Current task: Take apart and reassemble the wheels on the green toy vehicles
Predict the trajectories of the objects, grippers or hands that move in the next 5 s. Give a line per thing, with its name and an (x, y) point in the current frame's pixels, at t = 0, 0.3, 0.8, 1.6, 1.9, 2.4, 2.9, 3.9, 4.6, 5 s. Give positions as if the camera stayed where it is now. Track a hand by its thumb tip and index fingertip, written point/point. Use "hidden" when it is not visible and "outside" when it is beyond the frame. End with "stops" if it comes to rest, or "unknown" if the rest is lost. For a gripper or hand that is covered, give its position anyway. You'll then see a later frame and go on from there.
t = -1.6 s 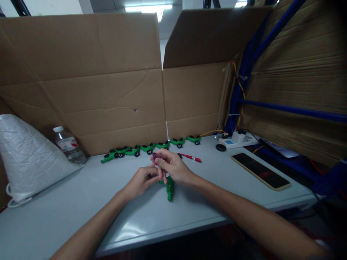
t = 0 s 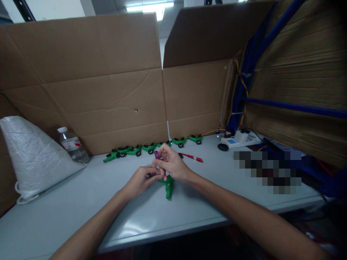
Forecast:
small purple-handled screwdriver: (159, 162) (157, 161) (157, 162) (157, 164) (160, 162) (158, 163) (159, 162) (157, 163) (156, 161) (164, 156)
right hand: (153, 161)/(159, 157) (156, 156)/(153, 157) (156, 156)/(154, 158) (152, 163)/(157, 160) (154, 162)/(159, 159) (153, 162)/(157, 161) (154, 160)/(152, 157) (153, 163)/(159, 159) (156, 159)/(153, 159) (163, 152)/(166, 153)

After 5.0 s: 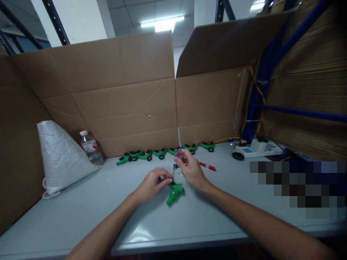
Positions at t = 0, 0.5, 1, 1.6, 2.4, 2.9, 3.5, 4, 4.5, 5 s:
green plastic toy vehicle: (175, 192) (172, 191) (169, 182) (170, 179) (167, 170) (166, 169) (163, 173) (160, 173) (164, 171) (163, 166)
small purple-handled screwdriver: (177, 162) (187, 157) (187, 166) hidden hidden hidden (186, 166) (186, 166) (186, 166) hidden
left hand: (173, 181)/(173, 183) (178, 197)/(175, 181) (175, 193)/(168, 176) (173, 190)/(171, 171) (166, 168)/(168, 164) (166, 169)/(167, 165) (164, 166)/(164, 175) (160, 163)/(164, 175) (165, 167)/(165, 175) (164, 166)/(166, 167)
right hand: (175, 158)/(178, 159) (183, 156)/(184, 156) (185, 165)/(188, 163) (169, 173)/(172, 171) (170, 165)/(174, 166) (170, 167)/(177, 172) (171, 181)/(173, 179) (168, 180)/(165, 174) (163, 186)/(166, 179) (166, 174)/(170, 172)

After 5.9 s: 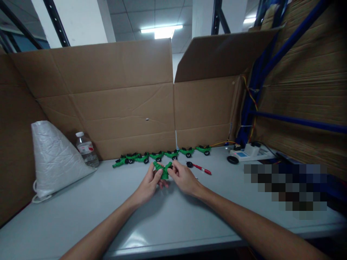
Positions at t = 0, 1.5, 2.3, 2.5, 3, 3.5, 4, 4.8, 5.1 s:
green plastic toy vehicle: (164, 171) (159, 181) (161, 174) (163, 173) (160, 176) (159, 183) (161, 181) (162, 172) (160, 175)
left hand: (162, 169)/(164, 169) (161, 168)/(160, 182) (158, 165)/(164, 172) (159, 165)/(164, 170) (158, 164)/(163, 174) (162, 169)/(161, 183) (162, 168)/(163, 181) (158, 164)/(163, 169) (158, 163)/(163, 172)
right hand: (169, 170)/(173, 173) (163, 190)/(167, 186) (166, 177)/(172, 179) (168, 174)/(175, 176) (167, 182)/(169, 180) (164, 194)/(166, 188) (164, 188)/(170, 188) (168, 174)/(176, 176) (168, 180)/(172, 179)

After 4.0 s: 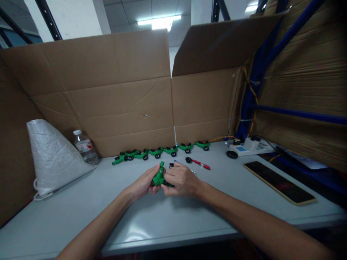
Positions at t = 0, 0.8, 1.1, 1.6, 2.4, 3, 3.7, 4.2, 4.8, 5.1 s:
green plastic toy vehicle: (159, 177) (160, 169) (159, 171) (159, 177) (157, 169) (146, 163) (151, 162) (156, 165) stops
left hand: (160, 165)/(162, 177) (156, 161)/(162, 166) (156, 160)/(162, 168) (160, 165)/(159, 179) (155, 161)/(160, 167) (146, 155)/(148, 159) (152, 160)/(151, 159) (156, 162)/(155, 163) (157, 163)/(157, 159) (157, 162)/(155, 158)
right hand: (163, 184)/(169, 184) (167, 170)/(174, 173) (166, 176)/(171, 175) (165, 187)/(166, 183) (163, 173)/(170, 175) (178, 163)/(178, 165) (175, 171)/(176, 171) (175, 167)/(171, 167) (170, 158)/(166, 159) (168, 160)/(162, 161)

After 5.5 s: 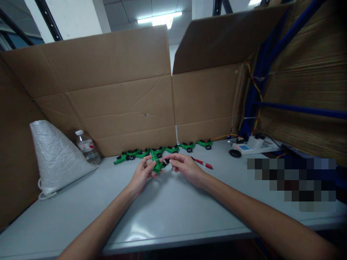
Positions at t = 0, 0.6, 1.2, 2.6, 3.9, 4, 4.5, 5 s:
green plastic toy vehicle: (158, 165) (160, 168) (163, 169) (161, 166) (164, 172) stops
small black plastic wheel piece: (167, 161) (169, 161) (165, 163) (165, 164) (167, 168) stops
left hand: (157, 161)/(154, 157) (159, 162)/(158, 160) (163, 169)/(160, 164) (164, 171)/(161, 167) (165, 169)/(163, 166) (165, 170)/(163, 168) stops
right hand: (169, 161)/(163, 159) (170, 159)/(164, 159) (167, 165)/(166, 161) (166, 167)/(168, 166) (168, 165)/(173, 172) stops

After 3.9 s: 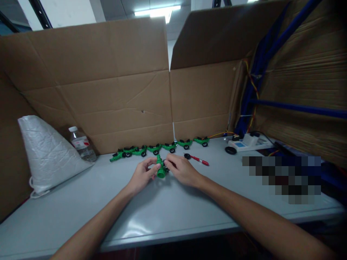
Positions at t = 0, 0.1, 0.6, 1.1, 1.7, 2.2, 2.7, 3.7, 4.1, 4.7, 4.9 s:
left hand: (162, 166)/(160, 163) (162, 167)/(160, 165) (163, 171)/(159, 167) (163, 169)/(158, 165) (161, 167)/(165, 165) (160, 166)/(163, 163) (160, 164)/(158, 155) (159, 164)/(159, 162) (161, 168)/(162, 165) (160, 165)/(158, 161) (160, 167)/(158, 164)
right hand: (165, 162)/(170, 169) (165, 163)/(171, 170) (164, 162)/(170, 171) (166, 161)/(170, 168) (164, 165)/(166, 166) (162, 170)/(166, 167) (162, 163)/(165, 162) (163, 168)/(163, 164) (161, 171)/(166, 170) (161, 164)/(165, 164) (161, 168)/(165, 165)

